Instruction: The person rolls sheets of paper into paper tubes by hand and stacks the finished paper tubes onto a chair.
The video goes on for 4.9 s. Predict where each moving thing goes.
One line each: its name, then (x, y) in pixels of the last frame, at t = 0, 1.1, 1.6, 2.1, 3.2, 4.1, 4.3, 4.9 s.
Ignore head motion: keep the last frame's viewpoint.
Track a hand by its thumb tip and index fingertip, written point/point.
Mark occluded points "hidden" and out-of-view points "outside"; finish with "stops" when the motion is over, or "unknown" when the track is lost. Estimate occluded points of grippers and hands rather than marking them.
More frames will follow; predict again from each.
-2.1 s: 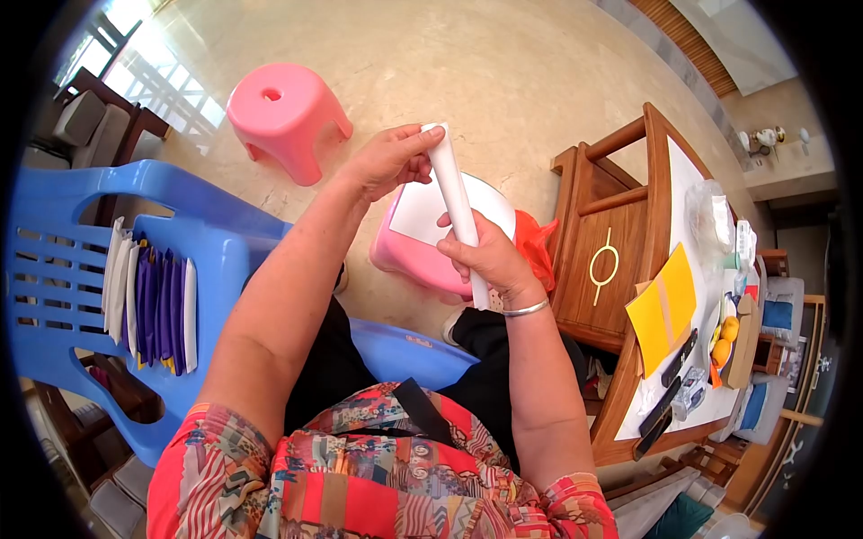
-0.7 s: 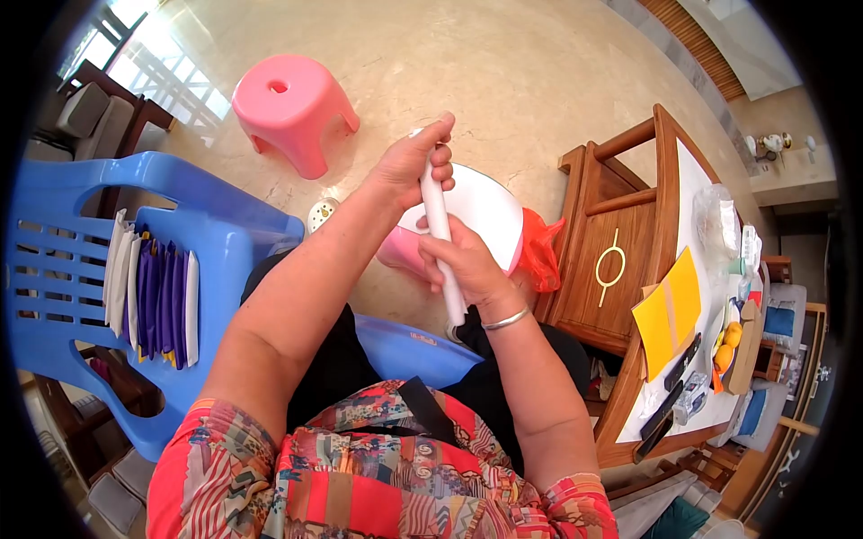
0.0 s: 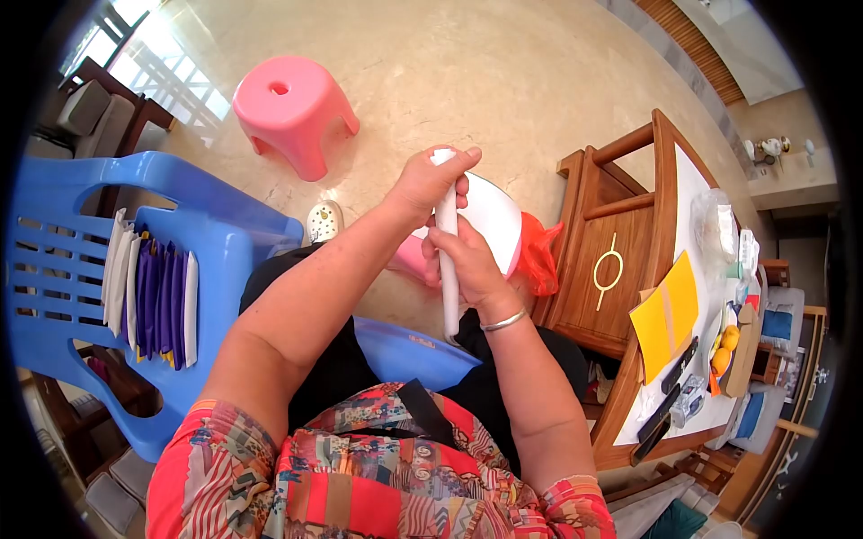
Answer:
rolled white paper tube: (448, 240) (503, 215) (521, 213) (549, 232) (538, 238) (521, 220) (516, 220) (506, 218)
white rolling rod: hidden hidden (488, 188) (496, 192) (454, 218) hidden hidden hidden
left hand: (480, 152)/(465, 168) (459, 146)/(465, 159) (478, 171)/(476, 189) (449, 154)/(452, 168) (427, 190)/(415, 184) (516, 219)/(533, 160) (518, 217)/(534, 160) (502, 188)/(490, 185)
right hand: (435, 228)/(427, 225) (493, 229)/(509, 230) (529, 230)/(538, 223) (549, 243)/(556, 235) (515, 237)/(518, 240) (485, 231)/(494, 224) (487, 232)/(495, 225) (493, 220)/(506, 212)

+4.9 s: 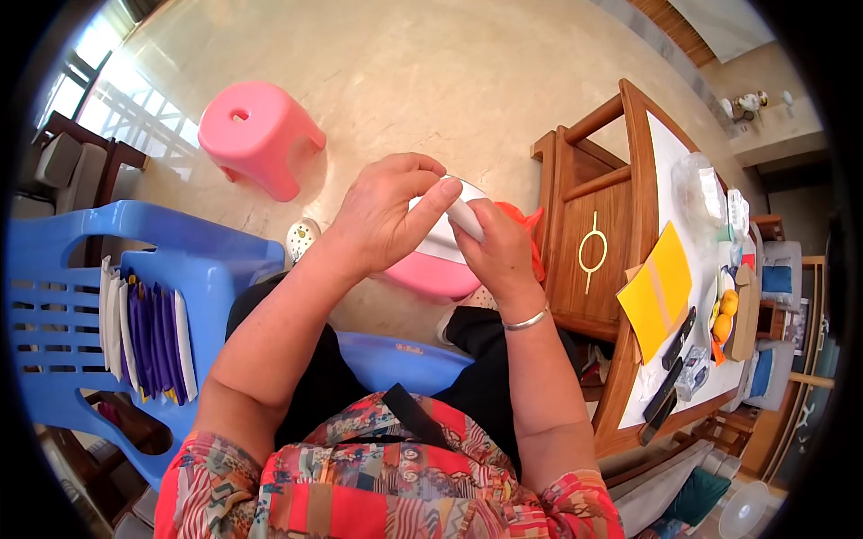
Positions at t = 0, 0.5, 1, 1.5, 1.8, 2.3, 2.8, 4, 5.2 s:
rolled white paper tube: (465, 218) (453, 221) (449, 253) (438, 261) (438, 253) (443, 260) (430, 251) (484, 191) (480, 208)
left hand: (451, 191)/(441, 188) (414, 160)/(409, 177) (424, 226)/(410, 208) (416, 271)/(412, 258) (413, 267)/(408, 253) (410, 248)/(415, 240) (401, 251)/(401, 244) (459, 240)/(452, 236) (467, 243)/(457, 245)
right hand: (455, 221)/(467, 211) (451, 238)/(447, 228) (465, 262)/(462, 254) (452, 283)/(456, 276) (455, 264)/(455, 253) (449, 284)/(450, 276) (444, 268)/(446, 257) (487, 203)/(489, 178) (580, 194)/(562, 177)

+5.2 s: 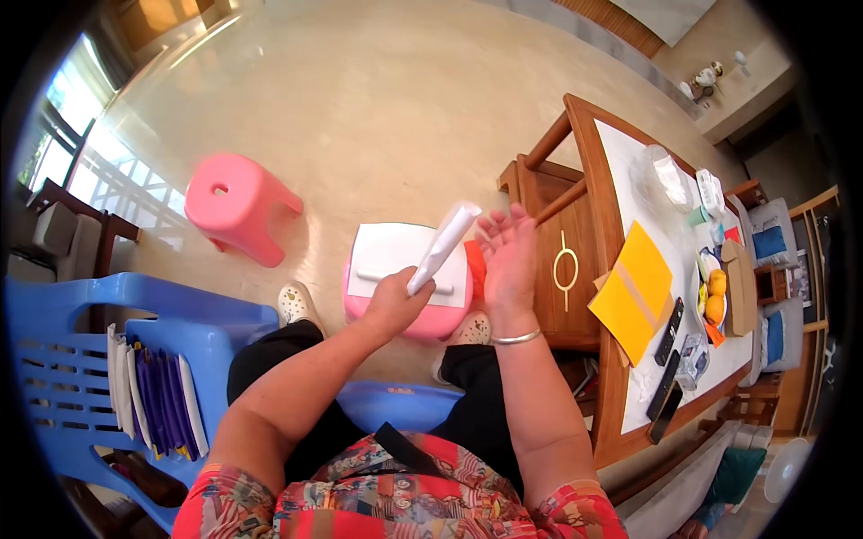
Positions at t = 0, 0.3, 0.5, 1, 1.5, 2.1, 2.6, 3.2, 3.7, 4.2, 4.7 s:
rolled white paper tube: (440, 251) (443, 245) (457, 252) (462, 264) (414, 280) (409, 286) (401, 289) (400, 295) (394, 292) (398, 292) (398, 281)
left hand: (432, 284)/(424, 287) (420, 279)/(420, 263) (430, 292)/(431, 263) (407, 262)/(417, 241) (358, 278)/(389, 259) (366, 290)/(370, 274) (375, 290)/(374, 280) (388, 301)/(387, 284) (393, 306)/(380, 293) (368, 295)/(366, 285) (377, 277)/(376, 260)
right hand: (522, 219)/(507, 207) (401, 252)/(428, 233) (412, 258)/(429, 246) (425, 271)/(429, 265) (410, 298)/(400, 280) (409, 305)/(395, 290) (407, 308)/(396, 293) (403, 316)/(390, 302) (395, 317)/(385, 305) (395, 308)/(383, 303) (393, 307)/(386, 303)

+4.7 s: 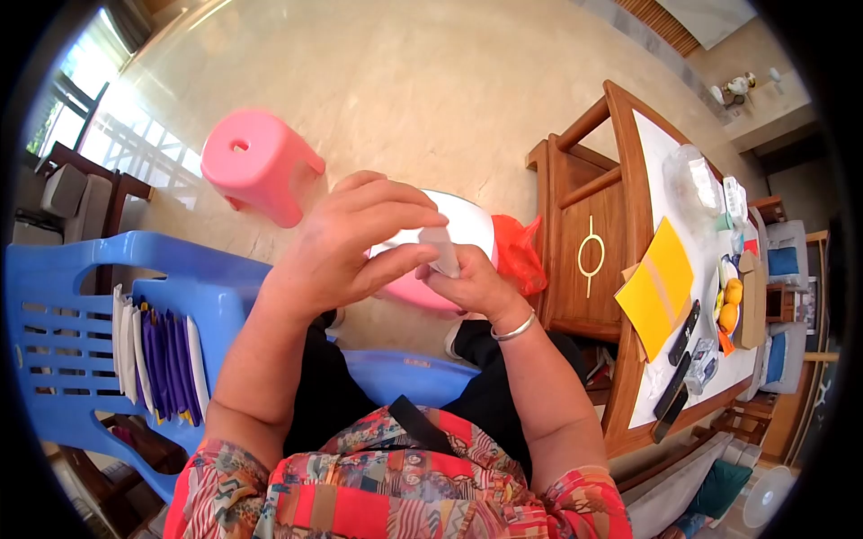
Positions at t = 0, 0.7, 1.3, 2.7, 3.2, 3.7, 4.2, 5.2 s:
rolled white paper tube: (440, 252) (465, 246) (452, 250) (508, 235) (466, 192) (494, 236) (502, 232) (463, 244)
left hand: (424, 246)/(426, 228) (451, 253)/(464, 231) (440, 236)/(440, 230) (437, 241)/(437, 249) (419, 222)/(421, 229) (440, 247)/(443, 255) (446, 218)/(447, 198) (447, 248)/(445, 240)
right hand: (427, 278)/(419, 274) (438, 263)/(428, 249) (431, 266)/(422, 249) (498, 205)/(507, 202) (533, 215)/(553, 168) (462, 221)/(469, 217) (461, 223)/(466, 220) (440, 245)/(447, 232)

